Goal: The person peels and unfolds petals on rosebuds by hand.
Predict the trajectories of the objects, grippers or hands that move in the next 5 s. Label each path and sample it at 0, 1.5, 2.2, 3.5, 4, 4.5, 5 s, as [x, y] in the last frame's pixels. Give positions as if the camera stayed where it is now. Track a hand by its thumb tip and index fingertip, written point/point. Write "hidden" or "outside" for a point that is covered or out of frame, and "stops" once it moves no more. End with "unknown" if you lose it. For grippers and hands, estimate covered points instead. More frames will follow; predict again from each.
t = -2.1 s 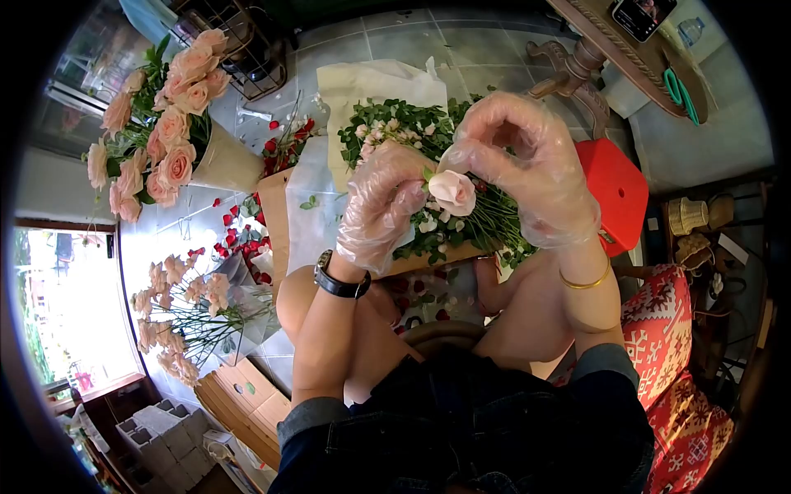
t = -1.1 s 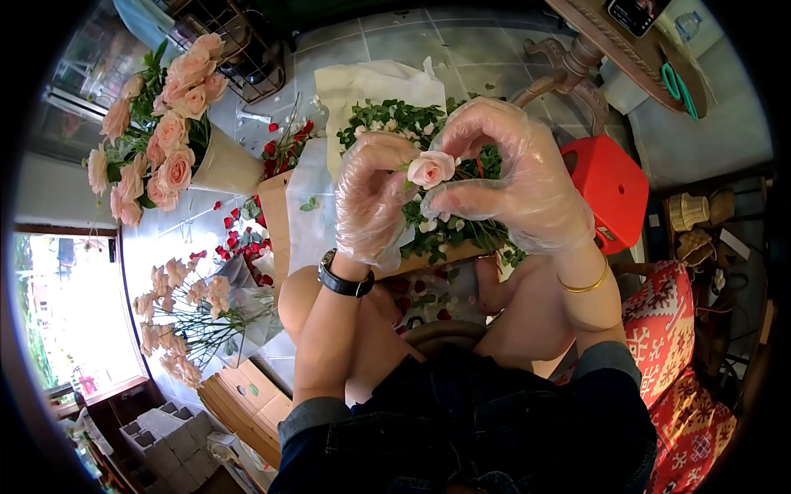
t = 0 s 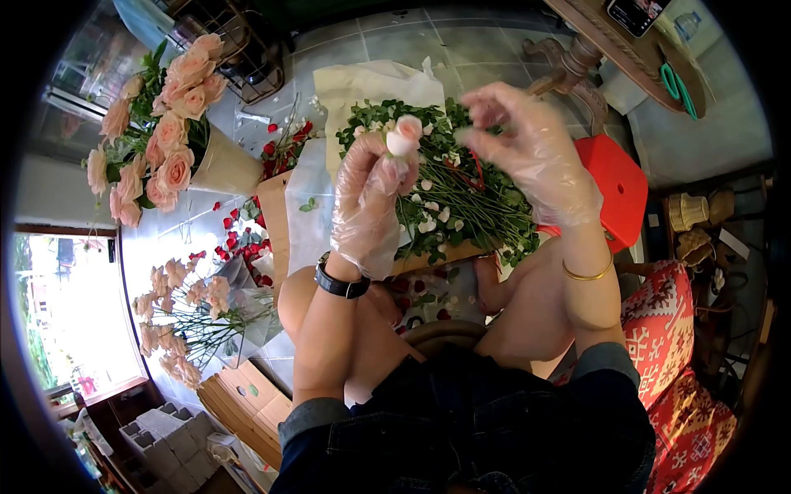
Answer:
pale pink single-bloom rose: [403, 136] [423, 129] [427, 126] [430, 172] [435, 190] [415, 172] [412, 175]
left hand: [400, 162]/[401, 150] [420, 157]/[418, 158] [422, 162]/[422, 164] [416, 177]/[413, 164] [421, 185]/[419, 173] [397, 181]/[396, 159] [390, 172]/[395, 143]
right hand: [467, 135]/[475, 112] [431, 163]/[440, 134] [437, 159]/[440, 147] [454, 158]/[459, 140] [445, 170]/[437, 165] [447, 147]/[430, 152] [426, 194]/[432, 145]

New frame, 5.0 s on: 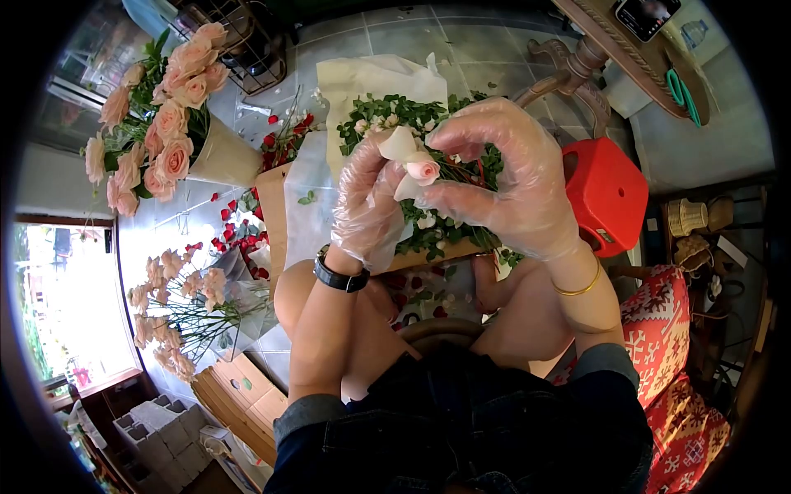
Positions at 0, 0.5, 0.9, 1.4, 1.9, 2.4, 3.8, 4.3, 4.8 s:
pale pink single-bloom rose: [419, 168] [431, 167] [444, 187] [427, 178] [419, 159] [439, 172] [422, 139] [428, 144] [428, 134]
left hand: [396, 165]/[401, 136] [408, 169]/[413, 141] [425, 175]/[428, 163] [415, 174]/[421, 155] [411, 168]/[399, 147] [422, 179]/[415, 156] [412, 156]/[409, 129] [418, 169]/[419, 133] [421, 155]/[420, 128]
right hand: [435, 188]/[443, 138] [456, 161]/[459, 134] [457, 165]/[450, 158] [459, 135]/[442, 149] [446, 177]/[455, 128] [459, 153]/[466, 139] [439, 165]/[444, 122] [446, 160]/[454, 136] [441, 161]/[450, 135]

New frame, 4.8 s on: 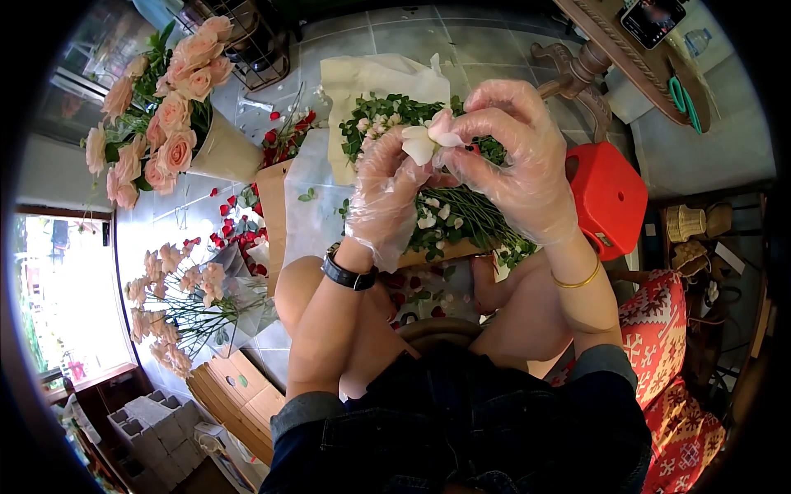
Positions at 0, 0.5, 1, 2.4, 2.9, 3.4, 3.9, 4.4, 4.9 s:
pale pink single-bloom rose: [438, 132] [433, 130] [420, 138] [435, 154] [442, 161] [448, 176] [441, 170] [419, 164] [409, 157]
left hand: [430, 153]/[428, 126] [431, 159]/[433, 137] [418, 155]/[415, 126] [435, 170]/[430, 145] [433, 173]/[427, 147] [424, 177]/[427, 162] [431, 177]/[427, 152] [416, 174]/[426, 142] [395, 162]/[405, 136]
right hand: [450, 159]/[461, 133] [467, 147]/[473, 132] [466, 165]/[484, 140] [457, 169]/[473, 148] [463, 150]/[478, 141] [467, 160]/[465, 151] [474, 140]/[454, 155] [486, 140]/[482, 122] [476, 158]/[471, 138]

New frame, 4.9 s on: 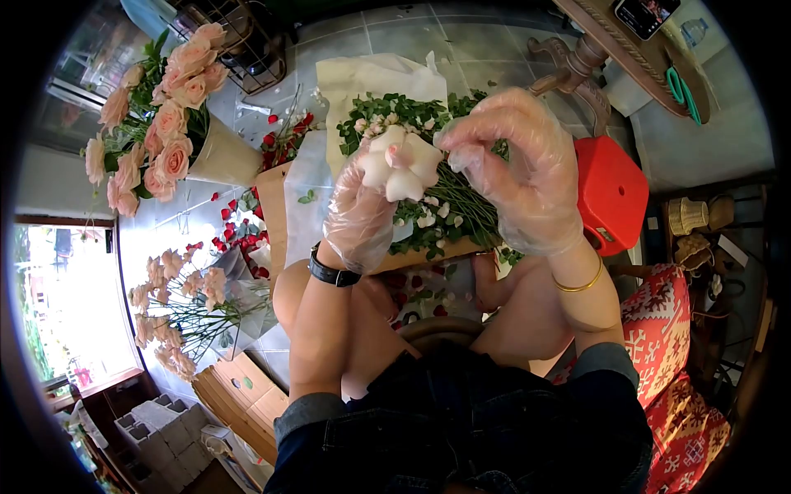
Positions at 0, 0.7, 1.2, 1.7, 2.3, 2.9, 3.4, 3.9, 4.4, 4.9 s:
pale pink single-bloom rose: [398, 159] [419, 161] [425, 164] [428, 166] [433, 172] [428, 172] [414, 158] [422, 160] [436, 178] [433, 181]
left hand: [383, 165]/[394, 138] [404, 166]/[420, 149] [415, 179]/[407, 141] [420, 180]/[408, 144] [419, 169]/[413, 155] [414, 176]/[414, 151] [397, 173]/[402, 140] [409, 174]/[414, 145] [428, 190]/[433, 161] [423, 184]/[428, 165]
right hand: [462, 159]/[456, 138] [445, 181]/[455, 158] [480, 131]/[471, 101] [457, 153]/[457, 136] [452, 159]/[442, 151] [457, 146]/[443, 160] [446, 173]/[458, 125] [449, 166]/[463, 145] [458, 158]/[461, 147] [457, 159]/[451, 168]

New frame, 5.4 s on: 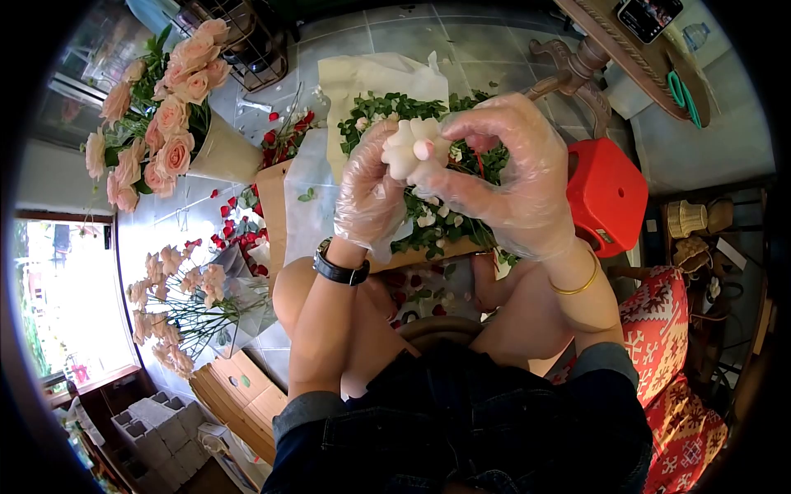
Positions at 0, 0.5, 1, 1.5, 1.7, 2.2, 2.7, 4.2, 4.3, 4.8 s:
pale pink single-bloom rose: [418, 151] [424, 153] [422, 159] [431, 165] [433, 166] [388, 140] [59, 263] [191, 283] [193, 284] hidden
left hand: [407, 163]/[407, 133] [413, 165]/[419, 138] [411, 171]/[414, 137] [421, 168]/[421, 140] [426, 168]/[416, 137] [381, 152]/[385, 128] [54, 266]/[62, 248] [197, 296]/[192, 289] [206, 305]/[196, 298] [352, 111]/[353, 95]
right hand: [436, 168]/[458, 133] [448, 153]/[459, 128] [451, 161]/[460, 144] [455, 150]/[458, 146] [457, 154]/[454, 149] [484, 96]/[458, 108] [472, 95]/[456, 102] [469, 108]/[461, 120] [461, 115]/[457, 125] [447, 182]/[447, 185]

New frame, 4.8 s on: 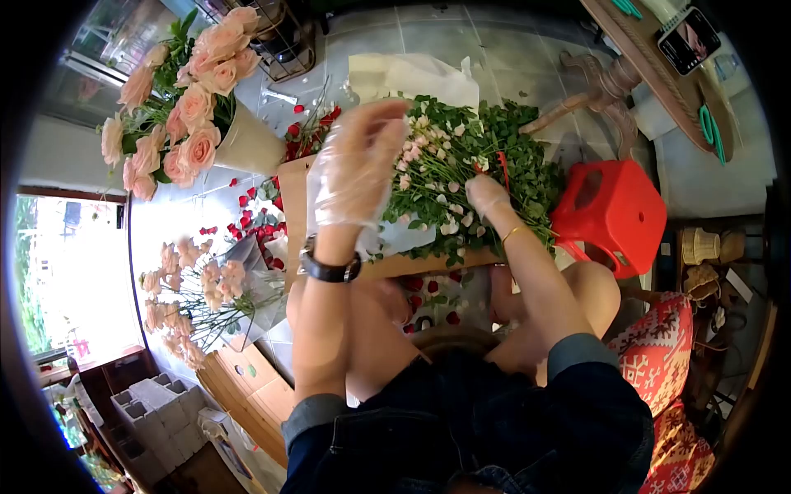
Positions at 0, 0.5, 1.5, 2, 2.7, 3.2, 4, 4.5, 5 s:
pale pink three-bloom rose stem: hidden hidden [329, 8] [296, 85] [341, 101] [444, 131] [450, 132] stops
left hand: [399, 125]/[399, 106] [370, 112]/[375, 101] [365, 109]/[377, 104] [305, 115]/[338, 70] [369, 135]/[371, 116] [470, 162]/[462, 147] [481, 162]/[472, 152] [471, 157]/[459, 150] [478, 162]/[464, 143]
right hand: [474, 193]/[474, 195] [480, 185]/[479, 184] [504, 149]/[491, 161] [437, 218]/[448, 235] [435, 196]/[434, 193] [477, 174]/[496, 152] [495, 164]/[512, 150] [485, 175]/[511, 142] [489, 160]/[509, 149]

